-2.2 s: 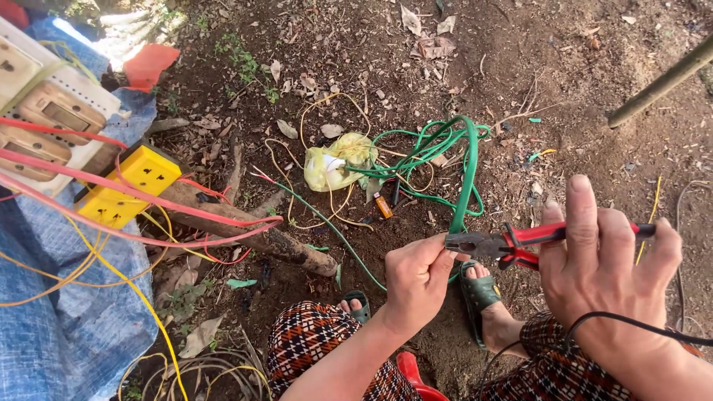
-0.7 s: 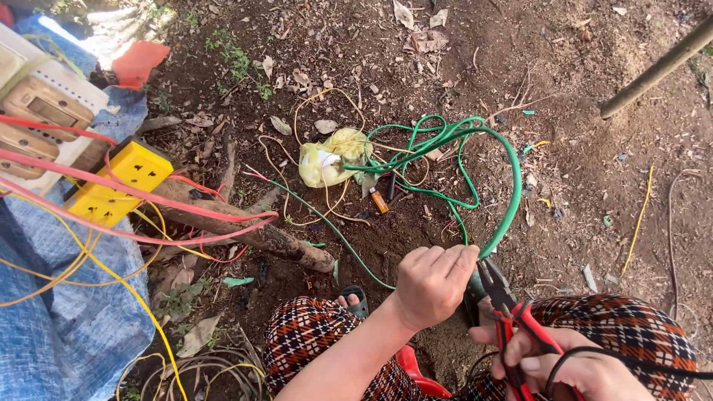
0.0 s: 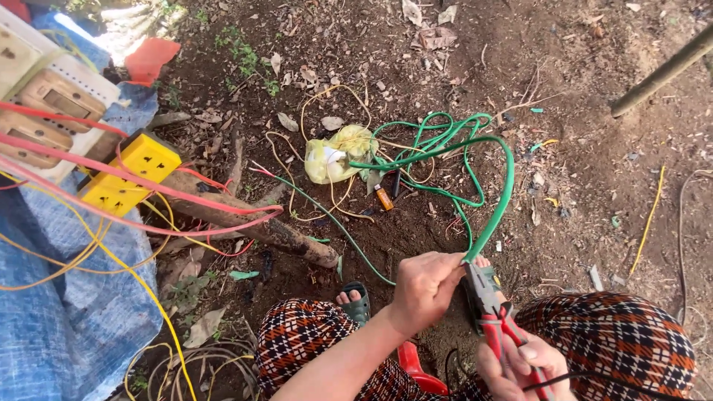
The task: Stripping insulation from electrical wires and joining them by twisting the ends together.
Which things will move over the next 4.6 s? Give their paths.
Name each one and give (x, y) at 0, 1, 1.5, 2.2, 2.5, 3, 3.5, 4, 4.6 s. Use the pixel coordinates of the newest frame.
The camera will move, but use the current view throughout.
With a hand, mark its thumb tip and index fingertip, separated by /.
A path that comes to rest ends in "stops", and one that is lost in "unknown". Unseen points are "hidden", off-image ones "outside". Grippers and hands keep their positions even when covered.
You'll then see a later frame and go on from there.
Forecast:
red-handled pliers: (496, 323) (547, 282) (527, 304) (453, 318) (423, 316) (408, 320) (419, 320) (432, 338) (441, 343)
long green electrical cable: (468, 156) (473, 165) (456, 178) (435, 207) (431, 201) (431, 205) (431, 206) (422, 202) (418, 199)
left hand: (464, 270)/(470, 258) (485, 253)/(487, 240) (475, 263)/(484, 249) (407, 278)/(414, 290) (385, 272)/(401, 270) (375, 267)/(388, 267) (387, 252)/(402, 259) (408, 276)/(421, 279) (411, 288)/(415, 297)
right hand: (528, 356)/(490, 322) (575, 304)/(595, 308) (532, 364)/(524, 364) (456, 353)/(454, 325) (430, 338)/(430, 326) (417, 358)/(405, 358) (423, 371)/(400, 330) (442, 374)/(409, 349) (450, 352)/(439, 372)

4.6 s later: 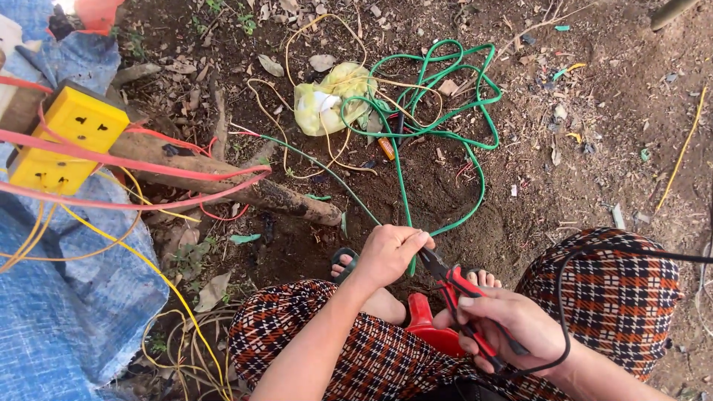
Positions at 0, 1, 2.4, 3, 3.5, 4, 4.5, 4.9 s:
red-handled pliers: (457, 292) (461, 262) (451, 229) (444, 225) (431, 237) (472, 243) (490, 232) (473, 227)
left hand: (422, 236)/(427, 245) (408, 206)/(420, 223) (419, 201)/(426, 213) (415, 177)/(423, 190) (406, 177)/(415, 189) (424, 182)/(437, 193) (441, 192)/(454, 206) (438, 194)/(448, 201)
right hand: (467, 301)/(455, 320) (479, 298)/(474, 259) (478, 243)/(484, 225) (461, 253)/(469, 249) (428, 259)/(421, 257) (466, 278)/(473, 252) (517, 260)/(511, 228) (499, 243)/(498, 220)

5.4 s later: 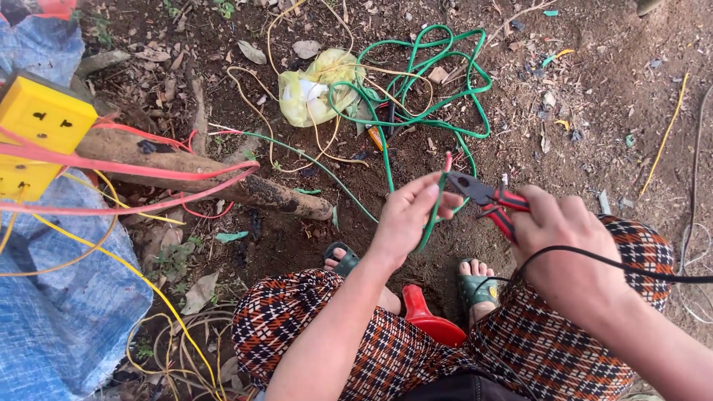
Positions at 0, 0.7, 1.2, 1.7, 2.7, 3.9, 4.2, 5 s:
red-handled pliers: (496, 202) (480, 230) (477, 238) (504, 216) (488, 194) (466, 282) (468, 282) (466, 246)
left hand: (436, 189)/(452, 177) (435, 198)/(445, 176) (435, 194)/(448, 176) (442, 204)/(455, 181) (448, 205)/(448, 240) (418, 231)/(435, 206) (418, 237)/(437, 212) (396, 210)/(408, 186)
right hand: (516, 235)/(523, 218) (497, 275)/(478, 269) (467, 279)/(466, 247) (499, 253)/(510, 224) (462, 230)/(457, 210) (504, 302)/(462, 303) (504, 292)/(473, 314) (468, 299)/(447, 263)

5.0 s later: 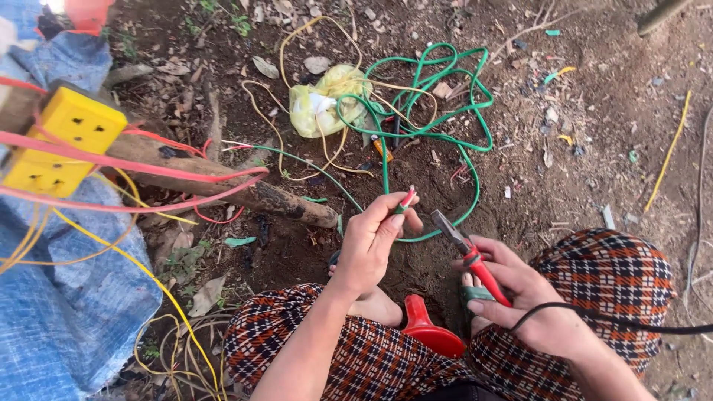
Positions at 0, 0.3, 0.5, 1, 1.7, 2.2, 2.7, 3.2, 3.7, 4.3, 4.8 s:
red-handled pliers: (471, 257) (450, 227) (420, 215) (433, 230) (472, 261) (535, 251) (561, 251) (500, 259) (451, 271) (502, 187) (592, 156)
long green electrical cable: (429, 136) (435, 139) (436, 135) (448, 143) (439, 140) (479, 122) (491, 121) (476, 133) (436, 139) (455, 159) (446, 126)
left hand: (403, 219)/(415, 197) (407, 236)/(420, 219) (421, 243)/(428, 233) (407, 265)/(404, 286) (393, 210)/(407, 210) (472, 224)/(492, 220) (506, 225)/(520, 210) (458, 226)/(472, 214) (411, 231)/(421, 234) (412, 326)/(425, 332) (407, 311)/(411, 288)
right hand: (472, 310)/(452, 274) (432, 275)/(430, 251) (405, 261)/(405, 248) (447, 266)/(459, 250) (482, 302)/(480, 300) (525, 275)/(539, 257) (573, 275)/(582, 259) (513, 309)/(495, 278) (453, 309)/(446, 297) (496, 181)/(476, 173) (525, 246)/(512, 193)

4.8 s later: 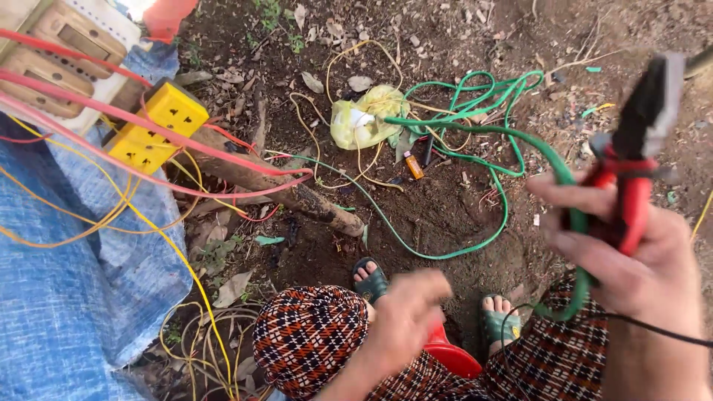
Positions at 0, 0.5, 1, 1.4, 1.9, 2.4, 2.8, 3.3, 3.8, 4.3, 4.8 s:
red-handled pliers: (629, 167) outside (550, 204) (433, 290) (408, 234) (439, 237) (450, 270) (444, 250) (459, 251) (459, 240) (457, 249)
long green electrical cable: (490, 134) (500, 163) (482, 151) (485, 140) (472, 149) (456, 143) (449, 150) (452, 151) (432, 149) (433, 148) (425, 147)
left hand: (435, 307)/(442, 286) (426, 178)/(425, 188) (409, 87)/(427, 102) (497, 40)/(487, 30) (397, 200)/(376, 188) (368, 196)/(379, 194) (348, 188)/(355, 191) (395, 222)/(405, 230) (386, 229)/(386, 227) (420, 271)/(429, 256) (383, 232)/(395, 228)
right hand: (560, 249)/(550, 198) (688, 252)/(669, 211) (551, 237)/(552, 234) (463, 313)/(439, 310) (410, 275)/(388, 251) (435, 265)/(417, 246) (447, 313)/(439, 322) (418, 286)/(413, 277) (433, 289)/(424, 281) (430, 275)/(426, 270) (452, 281)/(446, 257)

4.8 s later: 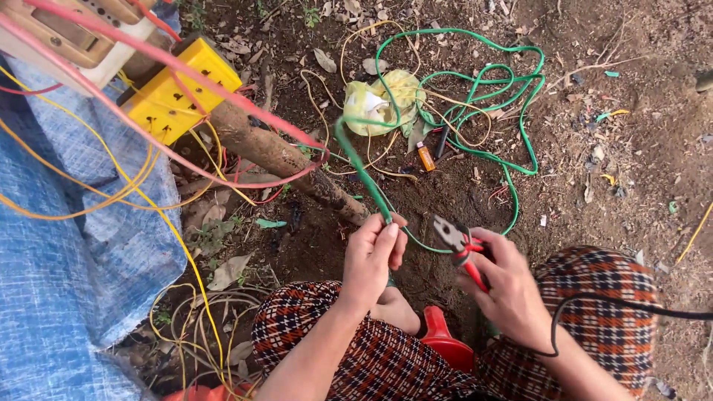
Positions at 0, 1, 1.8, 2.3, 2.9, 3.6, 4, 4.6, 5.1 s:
red-handled pliers: (466, 250) (491, 262) (481, 290) (485, 289) (497, 283) (507, 289) (501, 305) (501, 335) (494, 328)
left hand: (395, 230)/(408, 226) (438, 267)/(444, 273) (434, 273)/(440, 277) (436, 276)/(454, 262) (444, 281)/(456, 271) (450, 279)/(468, 263) (446, 293)/(461, 282) (445, 317)/(459, 305) (434, 287)/(457, 259)
right hand: (459, 281)/(454, 256) (527, 275)/(525, 252) (518, 349)/(512, 359) (506, 328)/(484, 302) (530, 292)/(529, 274) (549, 329)/(520, 264) (547, 343)/(502, 312) (536, 383)/(509, 384) (523, 361)/(491, 335)

